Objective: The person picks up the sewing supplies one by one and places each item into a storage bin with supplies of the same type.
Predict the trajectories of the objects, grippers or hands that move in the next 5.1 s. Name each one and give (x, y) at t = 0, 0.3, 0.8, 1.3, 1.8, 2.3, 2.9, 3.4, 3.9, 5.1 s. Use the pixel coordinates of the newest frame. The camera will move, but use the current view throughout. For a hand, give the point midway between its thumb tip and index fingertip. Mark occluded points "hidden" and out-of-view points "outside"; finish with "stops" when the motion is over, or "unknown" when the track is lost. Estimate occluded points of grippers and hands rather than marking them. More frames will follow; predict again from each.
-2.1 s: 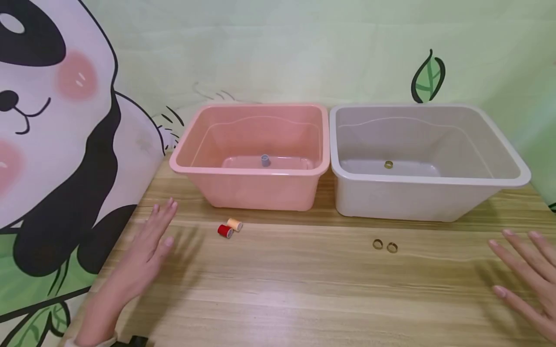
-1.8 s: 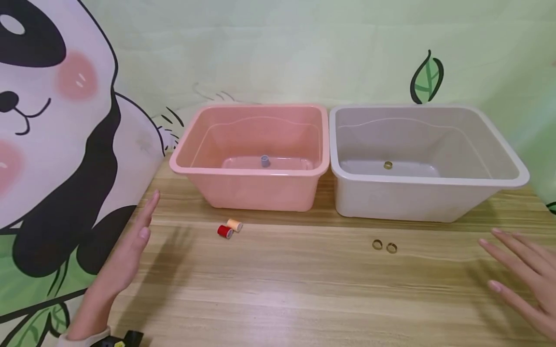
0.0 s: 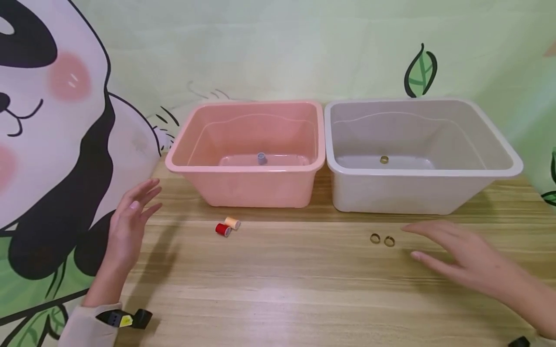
left hand: (155, 187) (158, 184) (162, 173) (164, 166) (166, 162) (170, 158) (177, 153) stops
right hand: (393, 236) (381, 237) (363, 239) (350, 243) (340, 240) (327, 241) (315, 236) (307, 233) (300, 233) (268, 226)

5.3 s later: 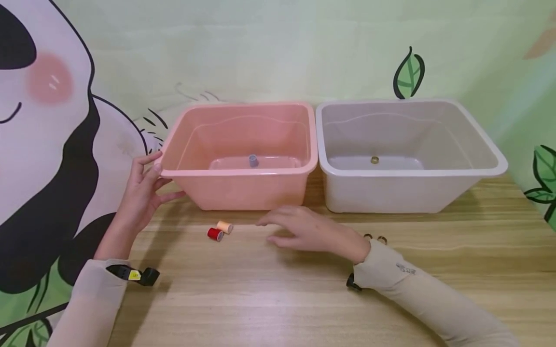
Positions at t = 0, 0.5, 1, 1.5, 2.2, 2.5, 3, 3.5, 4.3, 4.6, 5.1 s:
right hand: (261, 226) (254, 224) (239, 223) (227, 223) (226, 223) (226, 224) (226, 226) (228, 225) (232, 221) stops

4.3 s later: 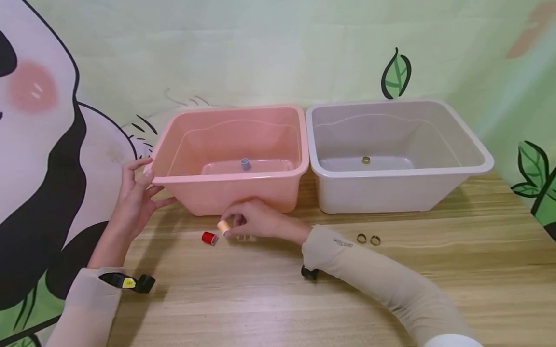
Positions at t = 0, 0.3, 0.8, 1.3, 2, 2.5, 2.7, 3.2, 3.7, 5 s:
orange thread spool: (224, 227) (226, 226) (224, 226) (222, 225) (225, 222) (222, 215) (221, 214) (219, 206) (221, 196) (216, 122)
right hand: (225, 226) (227, 225) (226, 225) (223, 224) (225, 220) (224, 215) (223, 213) (222, 208) (223, 197) (219, 129)

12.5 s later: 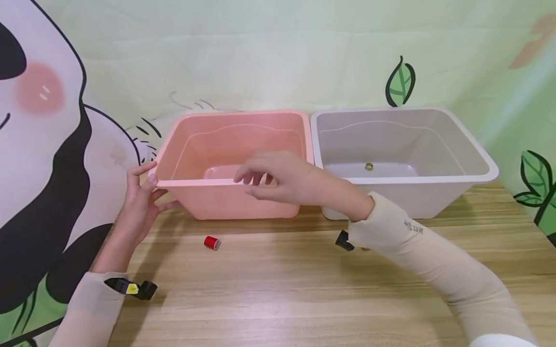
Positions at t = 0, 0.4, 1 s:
right hand: (243, 187) (237, 234) (231, 236)

